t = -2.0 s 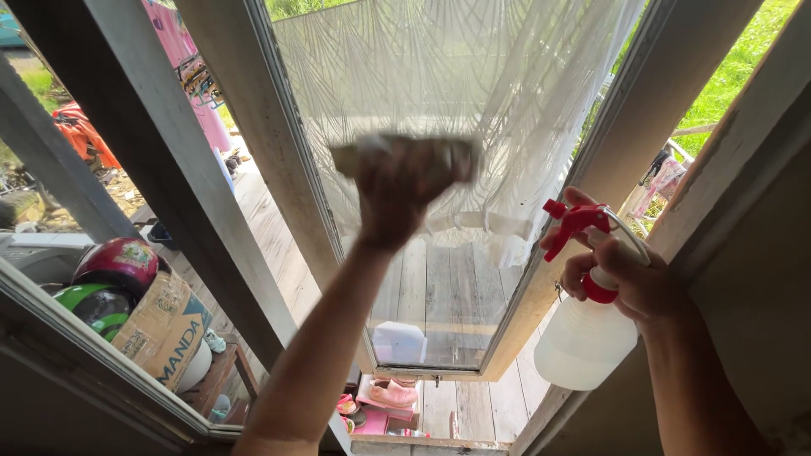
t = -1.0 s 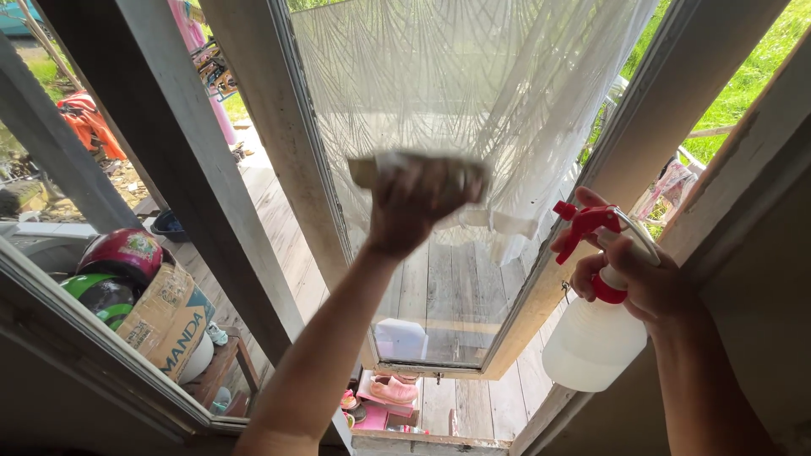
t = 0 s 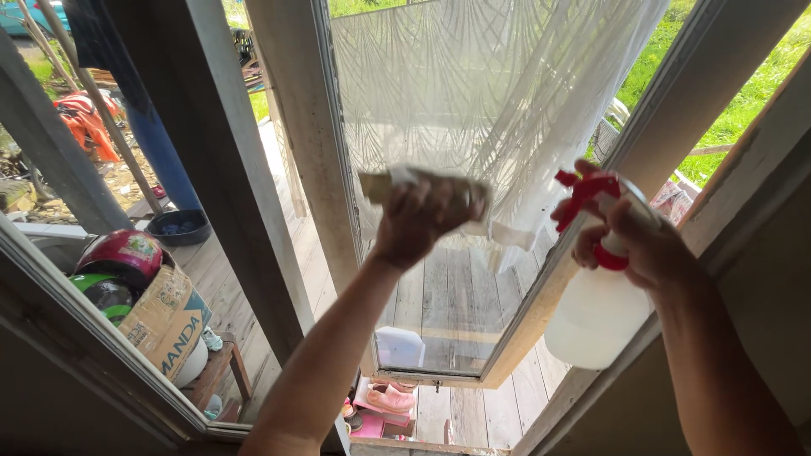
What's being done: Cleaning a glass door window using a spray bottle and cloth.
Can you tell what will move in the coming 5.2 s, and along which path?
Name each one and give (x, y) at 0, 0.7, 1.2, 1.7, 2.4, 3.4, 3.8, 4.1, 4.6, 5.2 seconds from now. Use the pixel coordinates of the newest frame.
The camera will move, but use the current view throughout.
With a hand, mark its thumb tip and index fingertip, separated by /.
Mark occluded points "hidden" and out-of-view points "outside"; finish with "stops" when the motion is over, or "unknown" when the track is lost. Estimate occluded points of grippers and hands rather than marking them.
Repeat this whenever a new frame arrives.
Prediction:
beige cleaning cloth: (424, 193) (445, 114) (457, 111) (446, 215) (443, 61) (418, 145) (418, 229) (481, 41) (441, 235) (491, 168)
white spray bottle with red trigger: (601, 279) (593, 259) (595, 262) (596, 269) (602, 274) (597, 273) (590, 271) (599, 275) (594, 269) (601, 264)
left hand: (444, 198)/(474, 198) (470, 125)/(509, 118) (493, 127)/(510, 107) (472, 227)/(500, 226) (474, 87)/(507, 68) (461, 160)/(472, 151) (445, 235)/(468, 230) (518, 67)/(562, 46) (471, 248)/(497, 242) (520, 186)/(553, 175)
right hand: (633, 205)/(580, 171) (625, 182)/(581, 149) (636, 184)/(586, 152) (635, 190)/(584, 157) (634, 191)/(586, 161) (625, 199)/(575, 165) (615, 198)/(570, 163) (627, 192)/(580, 163) (622, 181)/(586, 160) (656, 177)/(618, 154)

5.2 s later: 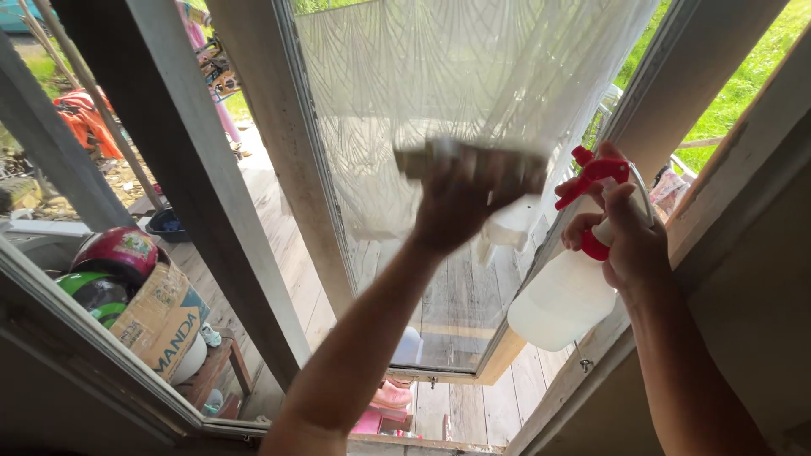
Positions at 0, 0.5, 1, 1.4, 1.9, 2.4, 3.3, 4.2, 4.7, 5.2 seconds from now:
beige cleaning cloth: (470, 166) (474, 109) (472, 215) (439, 107) (423, 238) (400, 46) (470, 55) (411, 17) (410, 231) (410, 127)
white spray bottle with red trigger: (579, 263) (574, 261) (578, 264) (569, 264) (570, 275) (565, 275) (540, 333) (473, 317) (467, 335) (471, 346)
left hand: (501, 184)/(531, 173) (518, 140)/(550, 116) (497, 228)/(527, 215) (487, 127)/(487, 109) (446, 250)/(472, 245) (436, 56)/(463, 37) (511, 82)/(549, 63) (440, 34)/(483, 14) (433, 241)/(457, 239) (438, 137)/(461, 125)
right hand: (631, 175)/(598, 151) (620, 169)/(590, 149) (641, 176)/(615, 151) (623, 181)/(593, 152) (611, 193)/(578, 159) (607, 196)/(577, 156) (571, 285)/(564, 230) (494, 268)/(513, 229) (489, 290)/(515, 244) (493, 296)/(517, 252)

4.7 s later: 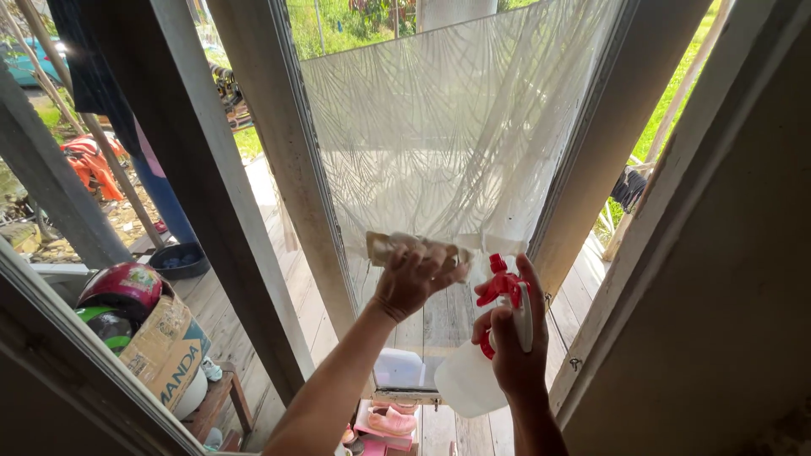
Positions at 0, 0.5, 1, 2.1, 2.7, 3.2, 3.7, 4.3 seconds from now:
beige cleaning cloth: (418, 255) (416, 156) (410, 155) (424, 383) (451, 347) (475, 313) (522, 98) (506, 166)
white spray bottle with red trigger: (483, 351) (486, 363) (480, 362) (464, 393) (454, 385) (442, 375) (456, 288) (453, 329)
left hand: (441, 263)/(465, 259) (443, 164)/(464, 152) (442, 170)/(460, 155) (438, 405)/(441, 392) unknown
right hand: (501, 306)/(522, 260) (505, 311)/(525, 268) (496, 314)/(517, 271) (464, 386)/(472, 355) unknown

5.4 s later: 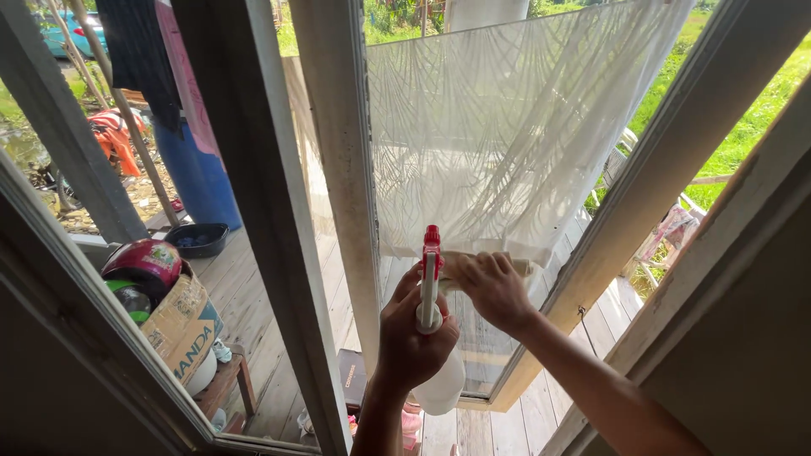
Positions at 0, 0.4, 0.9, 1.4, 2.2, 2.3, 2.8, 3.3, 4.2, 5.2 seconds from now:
beige cleaning cloth: (484, 269) (485, 84) (464, 246) (435, 202) (547, 113) (527, 184) (584, 71) (497, 262) (521, 262) (514, 276)
white spray bottle with red trigger: (433, 334) (427, 330) (420, 339) (391, 327) (426, 328) (432, 324) (456, 309) (431, 311) (454, 314) (448, 316)
left hand: (447, 321)/(440, 314) (439, 319)/(432, 312) (432, 327)/(425, 323) (406, 320)/(395, 315) (439, 320)/(434, 312) (444, 318)/(440, 309) (477, 297)/(473, 285) (450, 302)/(442, 297) (474, 310)/(466, 303) (467, 311)/(464, 303)
right hand: (465, 271)/(452, 257) (470, 105)/(466, 79) (455, 249)/(444, 243) (425, 211)/(411, 194) (536, 130)/(534, 112) (519, 189)/(514, 175) (573, 98)/(572, 72) (483, 267)/(472, 252) (502, 264)/(495, 251) (501, 277)/(491, 265)

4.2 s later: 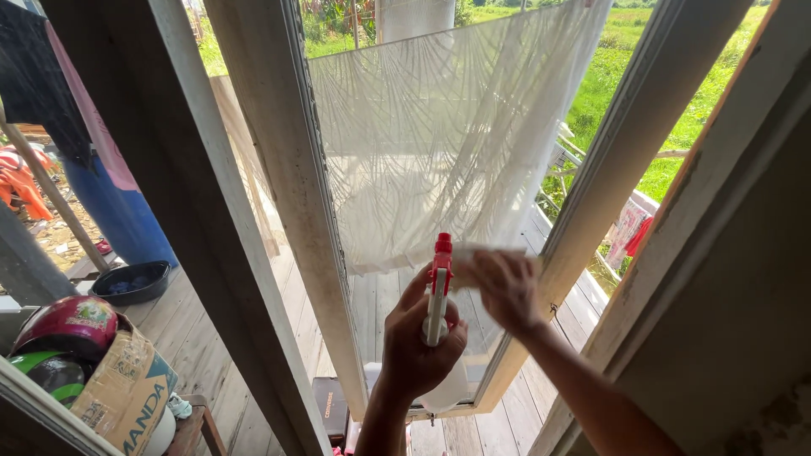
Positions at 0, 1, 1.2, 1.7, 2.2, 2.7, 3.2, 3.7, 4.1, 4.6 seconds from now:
beige cleaning cloth: (494, 266) (489, 281) (504, 203) (490, 217) (549, 68) (504, 241) (511, 102) (504, 88) (456, 222) (553, 40)
white spray bottle with red trigger: (438, 334) (433, 339) (436, 337) (435, 340) (448, 339) (448, 305) (442, 274) (435, 318) (426, 328) (441, 334)
left hand: (458, 327)/(449, 321) (451, 330)/(448, 323) (459, 332)/(452, 324) (455, 333)/(449, 327) (467, 335)/(461, 329) (470, 296)/(464, 289) (465, 269)/(456, 265) (456, 308)/(449, 299) (447, 319)/(441, 311) (458, 323)/(455, 317)
right hand: (475, 270)/(468, 259) (476, 283)/(465, 273) (507, 215)/(494, 203) (484, 220)/(478, 210) (546, 107)/(537, 84) (498, 240)/(485, 238) (515, 115)/(509, 93) (499, 111)/(489, 97) (451, 233)/(436, 220) (541, 66)/(546, 43)

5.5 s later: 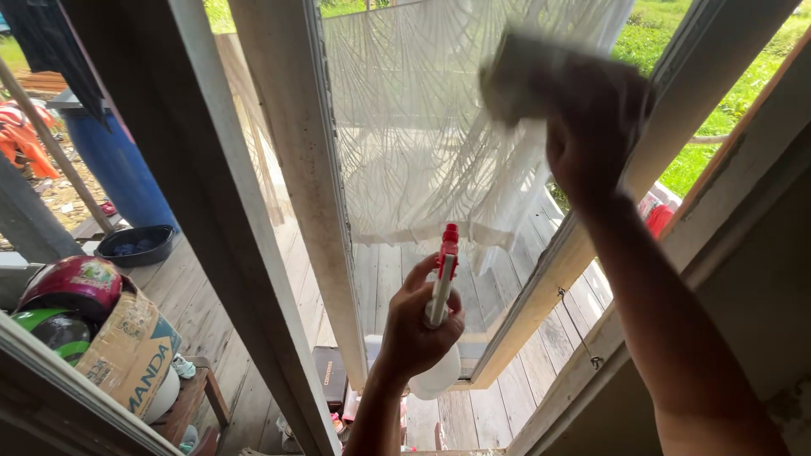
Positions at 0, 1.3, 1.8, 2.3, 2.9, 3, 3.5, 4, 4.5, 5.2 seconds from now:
beige cleaning cloth: (560, 84) (492, 249) (569, 85) (479, 273) (432, 190) (429, 244) (426, 44) (416, 252) (401, 188) (492, 109)
white spray bottle with red trigger: (438, 322) (440, 327) (437, 327) (420, 327) (379, 318) (362, 307) (320, 272) (320, 276) (315, 282) (330, 218)
left hand: (457, 318)/(451, 312) (458, 328)/(454, 321) (455, 328)/(451, 323) (438, 323)/(436, 318) (396, 310)/(389, 306) (382, 302)/(375, 298) (340, 271)/(336, 262) (339, 273)/(333, 264) (334, 283)/(326, 275) (349, 217)/(348, 198)
right hand: (547, 113)/(541, 102) (485, 250)/(473, 237) (565, 105)/(567, 87) (470, 281)/(457, 267) (426, 197)/(420, 185) (426, 251)/(413, 238) (424, 68)/(418, 34) (410, 258)/(397, 248) (395, 198)/(380, 185) (492, 133)/(490, 116)

